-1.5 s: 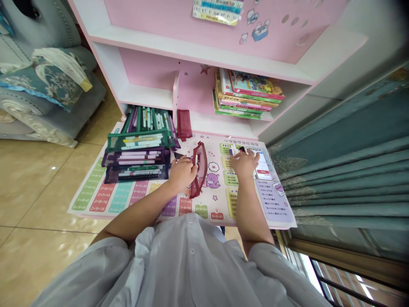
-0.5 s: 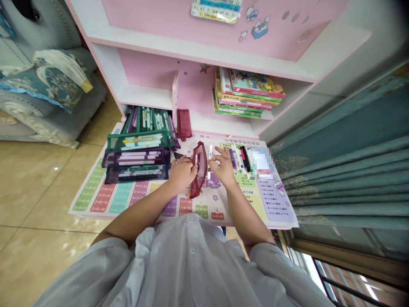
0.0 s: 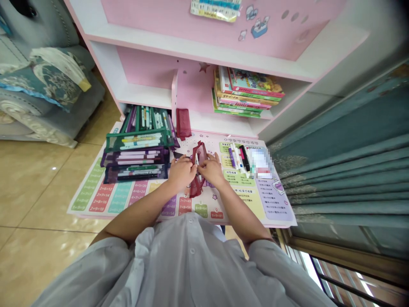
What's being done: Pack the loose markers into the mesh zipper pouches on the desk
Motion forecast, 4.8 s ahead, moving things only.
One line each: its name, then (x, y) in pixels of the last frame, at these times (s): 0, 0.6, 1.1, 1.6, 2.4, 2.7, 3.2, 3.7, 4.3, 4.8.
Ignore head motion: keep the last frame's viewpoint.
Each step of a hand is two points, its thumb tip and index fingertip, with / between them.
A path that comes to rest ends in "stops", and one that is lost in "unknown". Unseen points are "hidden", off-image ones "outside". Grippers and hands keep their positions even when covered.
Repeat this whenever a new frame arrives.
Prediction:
purple-capped marker: (232, 159) (232, 157) (231, 156) (214, 157) (198, 166) hidden hidden hidden hidden hidden
white marker: hidden hidden hidden hidden (234, 157) (234, 157) (234, 157) (233, 156) (204, 164) (198, 166)
right hand: (198, 167)/(200, 171) (218, 155)/(219, 157) (227, 157)/(232, 159) (214, 157)/(214, 161) (196, 166)/(200, 170) (217, 154)/(218, 158) (231, 159)/(235, 158) (229, 160)/(233, 160) (203, 163)/(205, 167) (196, 167)/(198, 171)

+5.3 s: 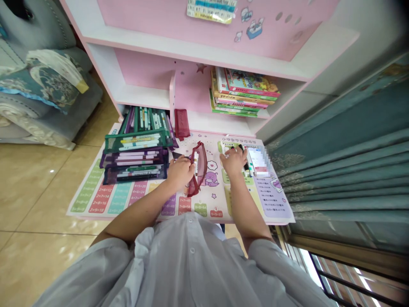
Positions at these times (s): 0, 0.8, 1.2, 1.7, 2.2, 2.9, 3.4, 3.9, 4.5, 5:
white marker: (224, 154) (219, 158) (202, 160) (196, 163) hidden hidden hidden hidden hidden hidden
pale yellow marker: (230, 158) (230, 158) (230, 158) (230, 158) (228, 157) (227, 155) (198, 164) hidden hidden hidden
white marker with dark tip: hidden hidden (232, 159) (232, 159) (232, 159) (232, 159) (232, 159) (232, 159) (231, 156) (222, 158)
right hand: (221, 155)/(224, 155) (218, 157)/(218, 160) (204, 167)/(205, 170) (194, 169)/(197, 173) (217, 155)/(218, 156) (221, 157)/(221, 159) (198, 166)/(200, 170) unknown

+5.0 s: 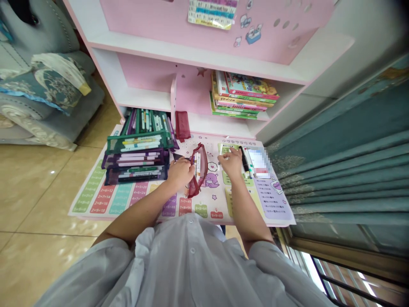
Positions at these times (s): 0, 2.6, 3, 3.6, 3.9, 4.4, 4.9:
white marker with dark tip: (222, 159) (198, 166) (197, 167) (198, 166) (198, 166) (198, 166) hidden
pink and black marker: (235, 157) (235, 157) (235, 157) (235, 157) (233, 156) (226, 156) (203, 164)
right hand: (220, 158)/(220, 161) (196, 166)/(198, 169) (198, 162)/(200, 166) (235, 157)/(236, 157) (234, 158)/(237, 158) (225, 157)/(226, 159) (201, 164)/(204, 167)

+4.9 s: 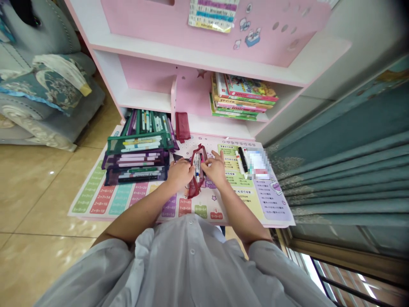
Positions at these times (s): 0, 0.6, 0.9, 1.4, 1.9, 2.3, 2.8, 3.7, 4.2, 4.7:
left hand: (193, 166)/(191, 172) (193, 166)/(190, 172) (192, 165)/(190, 170) (193, 168)/(195, 172) (183, 172)/(179, 165) (175, 170)/(173, 170) (175, 174)/(176, 174) (177, 172)/(176, 173) stops
right hand: (201, 164)/(203, 168) (206, 162)/(204, 164) (211, 168)/(204, 165) (201, 171)/(199, 174) (201, 169)/(202, 173) (194, 172)/(194, 167) (176, 173)/(176, 171) (182, 169)/(181, 172) (184, 168)/(182, 172) (186, 168)/(185, 172)

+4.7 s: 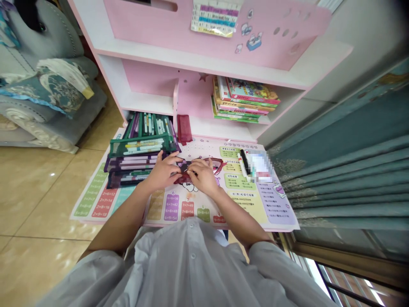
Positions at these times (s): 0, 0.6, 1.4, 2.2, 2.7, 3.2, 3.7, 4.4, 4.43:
right hand: (189, 171)/(188, 174) (191, 170)/(189, 173) (194, 168)/(192, 172) (198, 166)/(196, 172) (200, 165)/(199, 171) (203, 164)/(203, 170) (207, 163)/(204, 168) (210, 162)/(208, 166) (211, 162)/(209, 166)

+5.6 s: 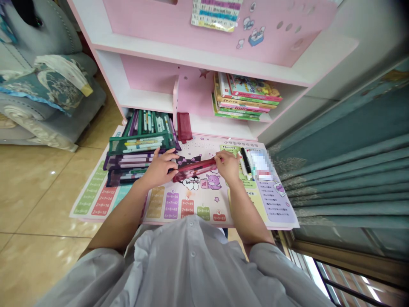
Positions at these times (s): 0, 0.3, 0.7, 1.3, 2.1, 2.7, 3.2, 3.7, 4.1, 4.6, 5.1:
red mesh zipper pouch: (197, 168) (197, 168) (197, 168) (197, 168) (198, 168) (198, 168) (169, 180) (147, 182) (149, 186) (140, 191) (140, 191)
left hand: (176, 170)/(175, 174) (176, 170)/(176, 174) (176, 170)/(175, 174) (176, 170)/(175, 174) (176, 170)/(175, 174) (178, 173)/(177, 173) (148, 171)/(144, 175) (120, 175)/(120, 175) (147, 168)/(144, 166) (184, 156)/(184, 158) (182, 158)/(181, 161)
right hand: (217, 157)/(214, 160) (218, 157)/(215, 159) (220, 156)/(217, 158) (223, 155)/(220, 157) (225, 154)/(222, 156) (223, 155)/(222, 155) (194, 169)/(196, 172) (165, 171)/(169, 173) (165, 173)/(170, 174) (183, 149)/(183, 143) (181, 139)/(184, 138)

